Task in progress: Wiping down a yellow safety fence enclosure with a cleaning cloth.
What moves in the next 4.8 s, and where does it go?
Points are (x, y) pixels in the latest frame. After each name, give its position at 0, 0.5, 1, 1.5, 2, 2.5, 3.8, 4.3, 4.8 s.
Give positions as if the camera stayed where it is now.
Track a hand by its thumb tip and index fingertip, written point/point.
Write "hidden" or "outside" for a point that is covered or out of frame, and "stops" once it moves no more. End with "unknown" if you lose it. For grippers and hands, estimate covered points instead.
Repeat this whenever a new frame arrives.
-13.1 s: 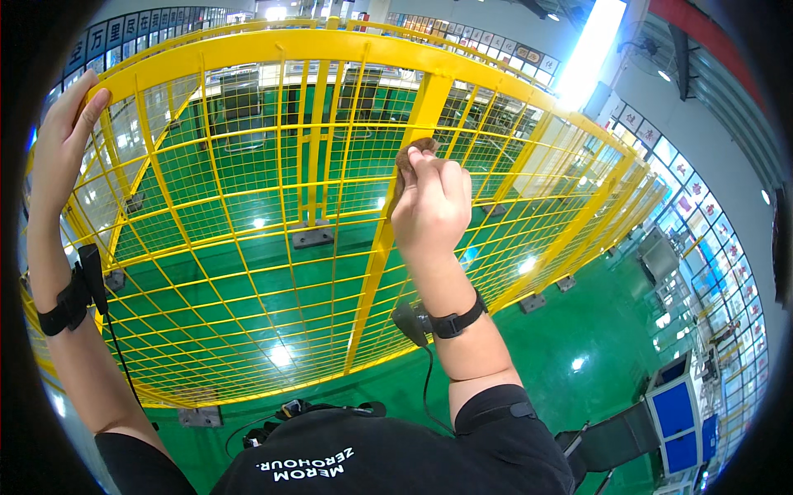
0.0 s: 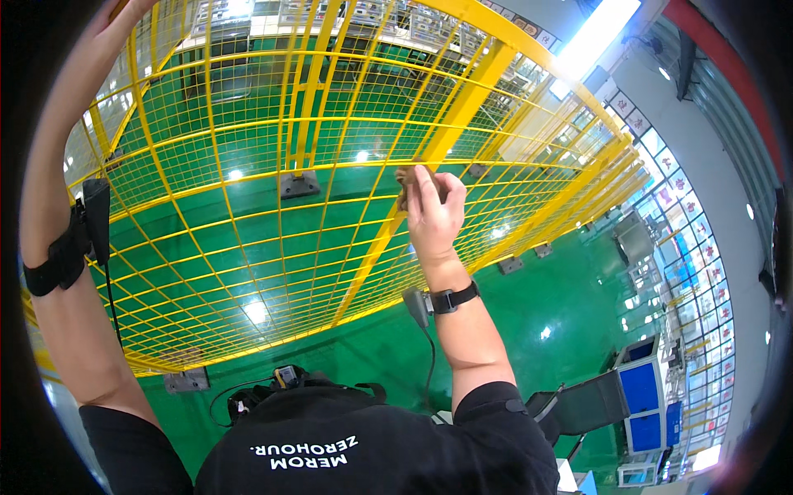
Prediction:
brown cleaning cloth: (415, 188) (401, 180) (406, 187) (426, 169) (496, 3) (502, 23) (582, 107) (593, 121) (597, 122)
right hand: (413, 184)/(419, 167) (399, 185)/(406, 163) (407, 180)/(409, 166) (436, 145)/(441, 129) (517, 8)/outside (508, 15)/(502, 11) (598, 96)/(584, 98) (606, 113)/(596, 113) (604, 114)/(597, 115)

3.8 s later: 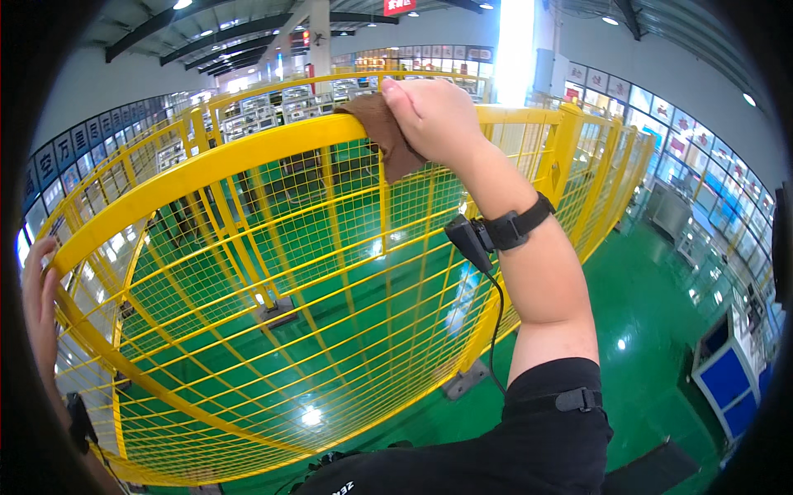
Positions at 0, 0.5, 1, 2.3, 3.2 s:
brown cleaning cloth: (387, 131) (493, 124) (502, 122) (534, 107) (546, 134)
left hand: (48, 271)/(49, 254) (245, 146)/(210, 168) (252, 142)/(218, 166) (210, 156)/(184, 178) (193, 160)/(176, 168)
right hand: (386, 87)/(394, 110) (501, 96)/(496, 106) (501, 99)/(497, 109) (539, 93)/(539, 100) (544, 137)/(547, 123)

